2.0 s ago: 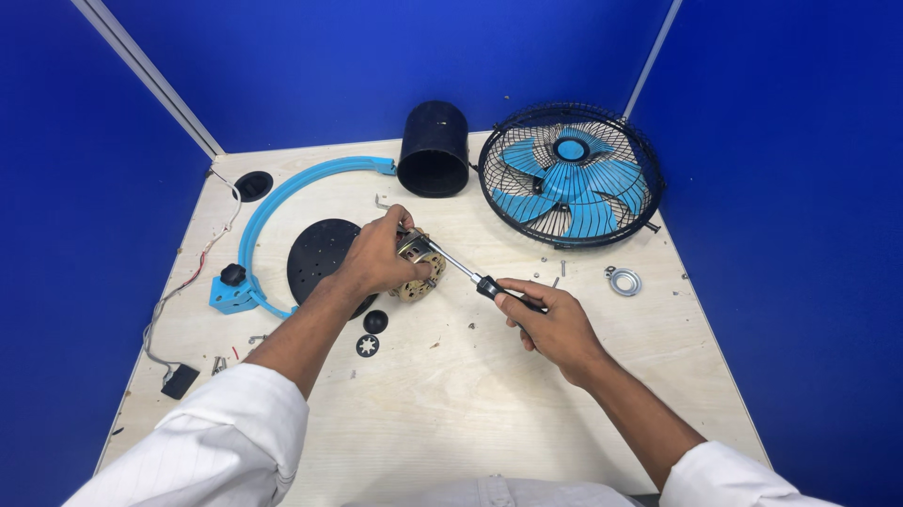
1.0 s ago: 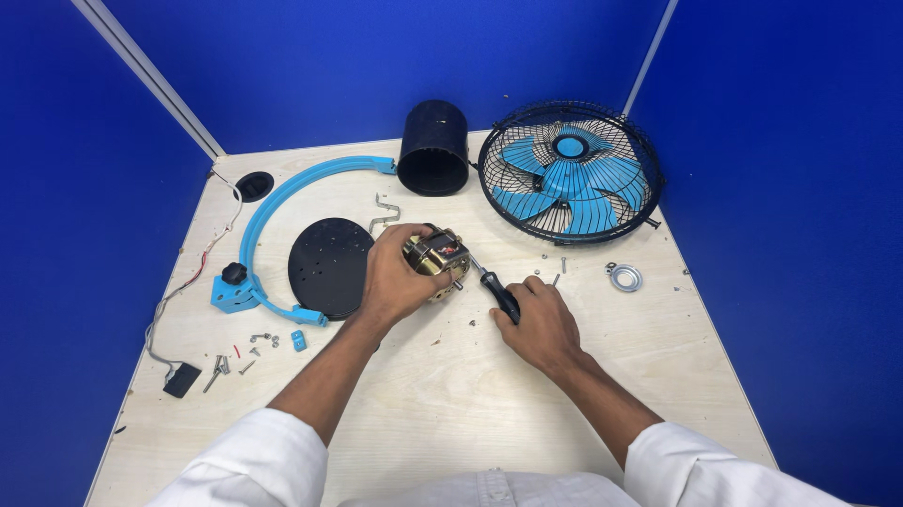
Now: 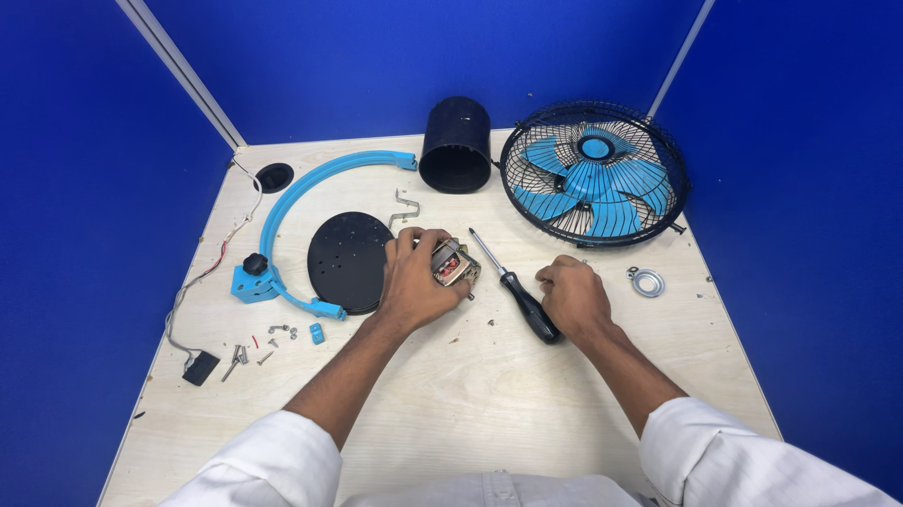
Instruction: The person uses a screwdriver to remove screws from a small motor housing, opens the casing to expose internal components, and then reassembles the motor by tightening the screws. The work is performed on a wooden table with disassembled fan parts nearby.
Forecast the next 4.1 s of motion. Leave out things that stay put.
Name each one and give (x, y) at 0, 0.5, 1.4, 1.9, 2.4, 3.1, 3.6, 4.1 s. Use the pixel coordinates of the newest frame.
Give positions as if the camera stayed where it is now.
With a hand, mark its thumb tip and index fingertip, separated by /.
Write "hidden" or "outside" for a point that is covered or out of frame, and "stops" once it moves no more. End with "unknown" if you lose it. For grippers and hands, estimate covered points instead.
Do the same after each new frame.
small metal fan motor: (450, 268) (451, 271) (447, 275) (429, 267) (429, 267) (445, 276) stops
long silver screw: hidden hidden hidden hidden (494, 269) (469, 258) (461, 264) (459, 268)
left hand: (464, 293)/(444, 242) (465, 289)/(444, 244) (477, 281)/(480, 270) (499, 270)/(503, 255) (485, 264)/(486, 257) (465, 288)/(441, 244) (461, 296)/(439, 249) (460, 299)/(442, 254)
right hand: (545, 287)/(540, 281) (556, 298)/(540, 277) (557, 297)/(547, 292) (507, 262)/(501, 257) (501, 279)/(493, 270) (480, 269)/(481, 267) (472, 271)/(474, 273) (470, 274)/(467, 270)

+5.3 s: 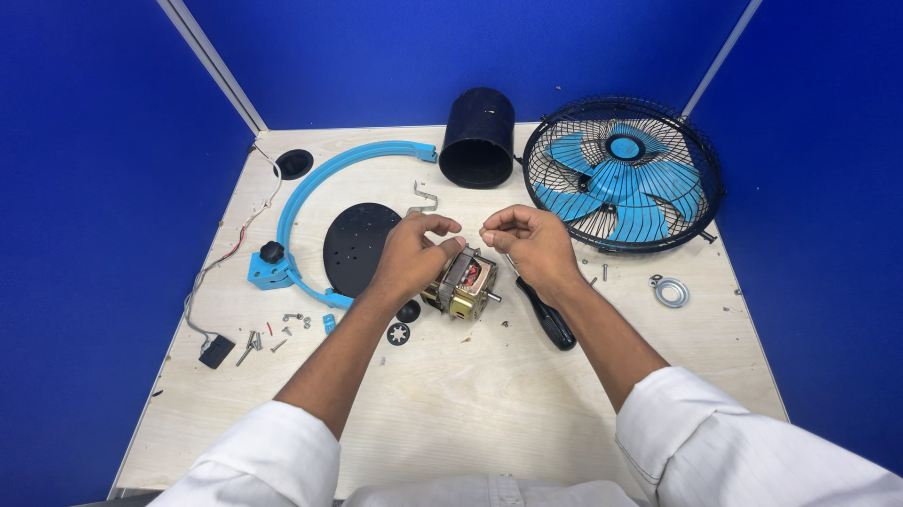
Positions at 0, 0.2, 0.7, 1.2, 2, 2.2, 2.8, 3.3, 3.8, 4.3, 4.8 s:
left hand: (461, 243)/(456, 231) (473, 236)/(472, 226) (455, 233)/(453, 230) (458, 247)/(458, 247) (453, 250)/(455, 251) (455, 249)/(460, 249) (456, 243)/(460, 244) (462, 248)/(465, 246) (457, 245)/(467, 245) (449, 250)/(455, 250) (448, 250)/(447, 246)
right hand: (485, 237)/(484, 229) (480, 233)/(480, 224) (484, 237)/(484, 231) (484, 257)/(483, 249) stops

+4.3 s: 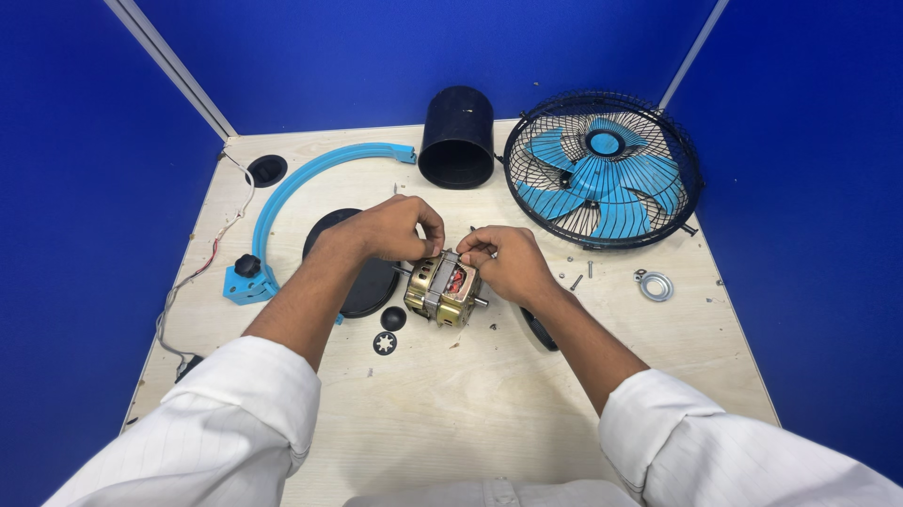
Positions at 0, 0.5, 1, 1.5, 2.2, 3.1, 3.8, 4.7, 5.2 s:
black-handled screwdriver: (536, 327) (536, 327) (536, 327) (536, 327) (536, 327) (536, 327) (536, 327) (512, 281) (514, 276)
left hand: (426, 254)/(433, 254) (425, 255)/(425, 251) (443, 244)/(434, 253) (440, 248)/(431, 254) (435, 256)/(440, 252) (431, 258)/(436, 252) (425, 254)/(436, 247) (474, 302)/(435, 250) (469, 295)/(436, 247)
right hand: (464, 259)/(460, 256) (463, 259)/(459, 254) (464, 257)/(460, 255) (463, 257)/(459, 255) (460, 259)/(456, 258) (461, 260)/(459, 259) (462, 260)/(460, 257) (512, 296)/(524, 277) (529, 298)/(530, 290)

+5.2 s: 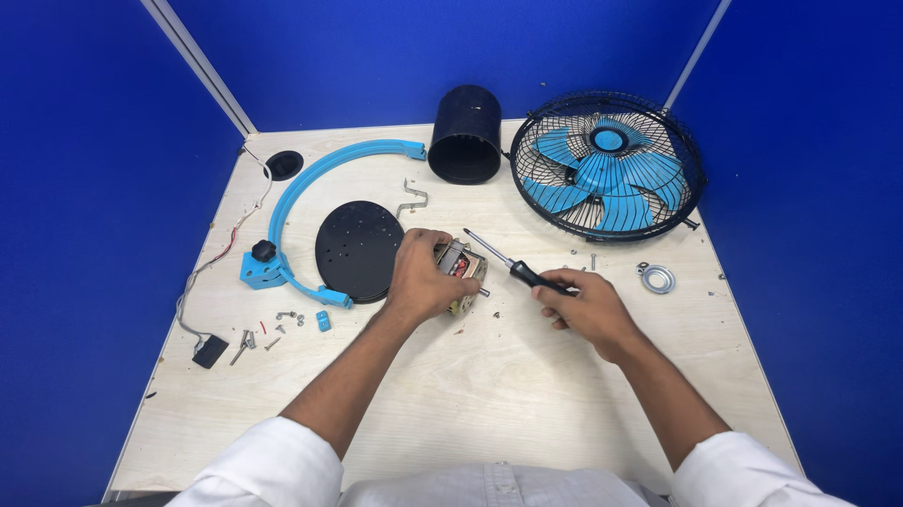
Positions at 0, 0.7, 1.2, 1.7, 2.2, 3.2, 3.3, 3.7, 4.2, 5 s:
small metal fan motor: (457, 273) (442, 249) (440, 249) (442, 244) stops
black-handled screwdriver: (521, 272) (521, 274) (521, 271) (525, 261) (525, 252) (525, 244) stops
left hand: (476, 291)/(442, 242) (459, 265)/(434, 216) (457, 266)/(434, 218) (459, 261)/(434, 215) (455, 259)/(429, 212) stops
right hand: (535, 294)/(536, 286) (544, 301)/(539, 288) (551, 310)/(552, 281) (580, 263)/(570, 273) (590, 248)/(566, 280) (581, 263)/(580, 251) (589, 245)/(578, 263) (580, 254)/(583, 241) (587, 253)/(578, 253) (574, 250)/(566, 258)

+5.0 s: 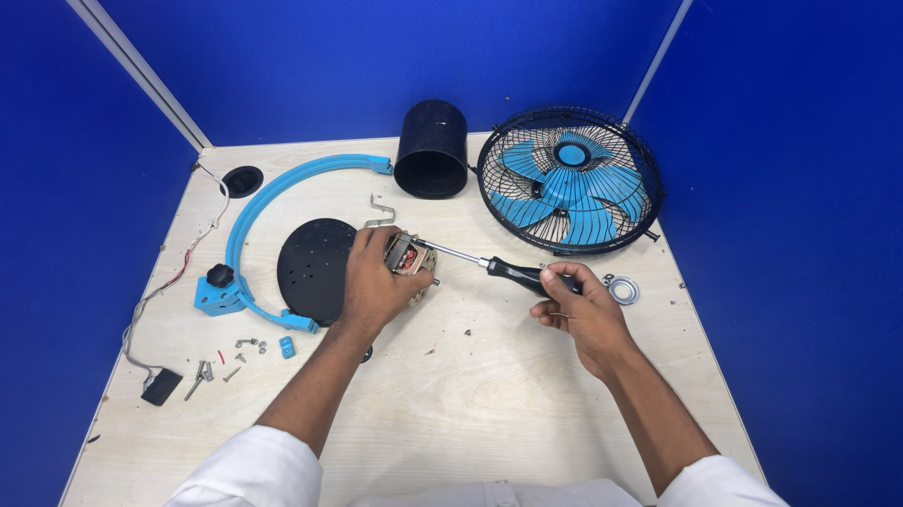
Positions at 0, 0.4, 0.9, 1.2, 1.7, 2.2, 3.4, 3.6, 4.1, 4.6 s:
right hand: (546, 272)/(538, 279) (551, 274)/(543, 272) (559, 271)/(542, 277) (560, 261)/(547, 287) (560, 262)/(550, 277) (542, 279)/(546, 264) (552, 259)/(548, 257) (555, 254)/(541, 283) (555, 248)/(543, 275) (548, 266)/(548, 255)

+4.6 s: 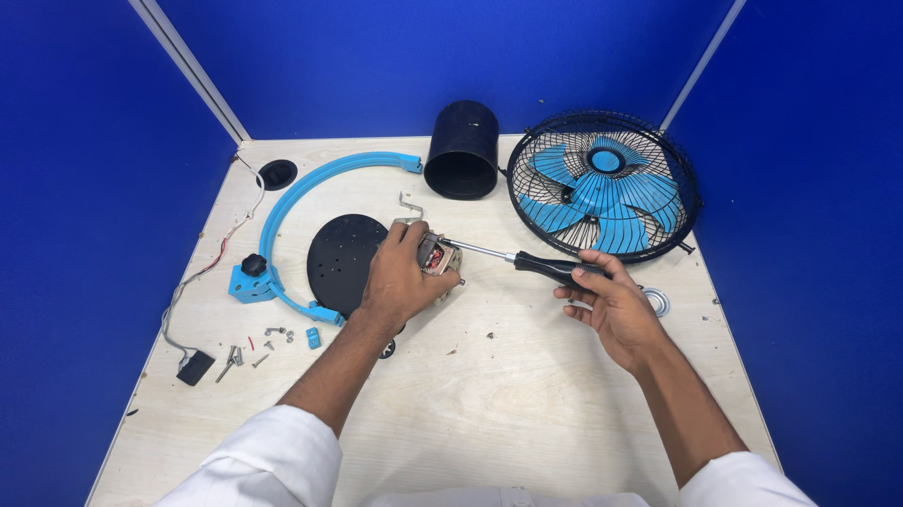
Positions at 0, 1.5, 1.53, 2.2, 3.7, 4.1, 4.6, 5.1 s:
right hand: (578, 269)/(577, 258) (573, 272)/(575, 264) (574, 269)/(573, 270) (573, 262)/(560, 284) (574, 271)/(568, 262) (579, 269)/(562, 294) (575, 275)/(558, 308) (582, 270)/(559, 301)

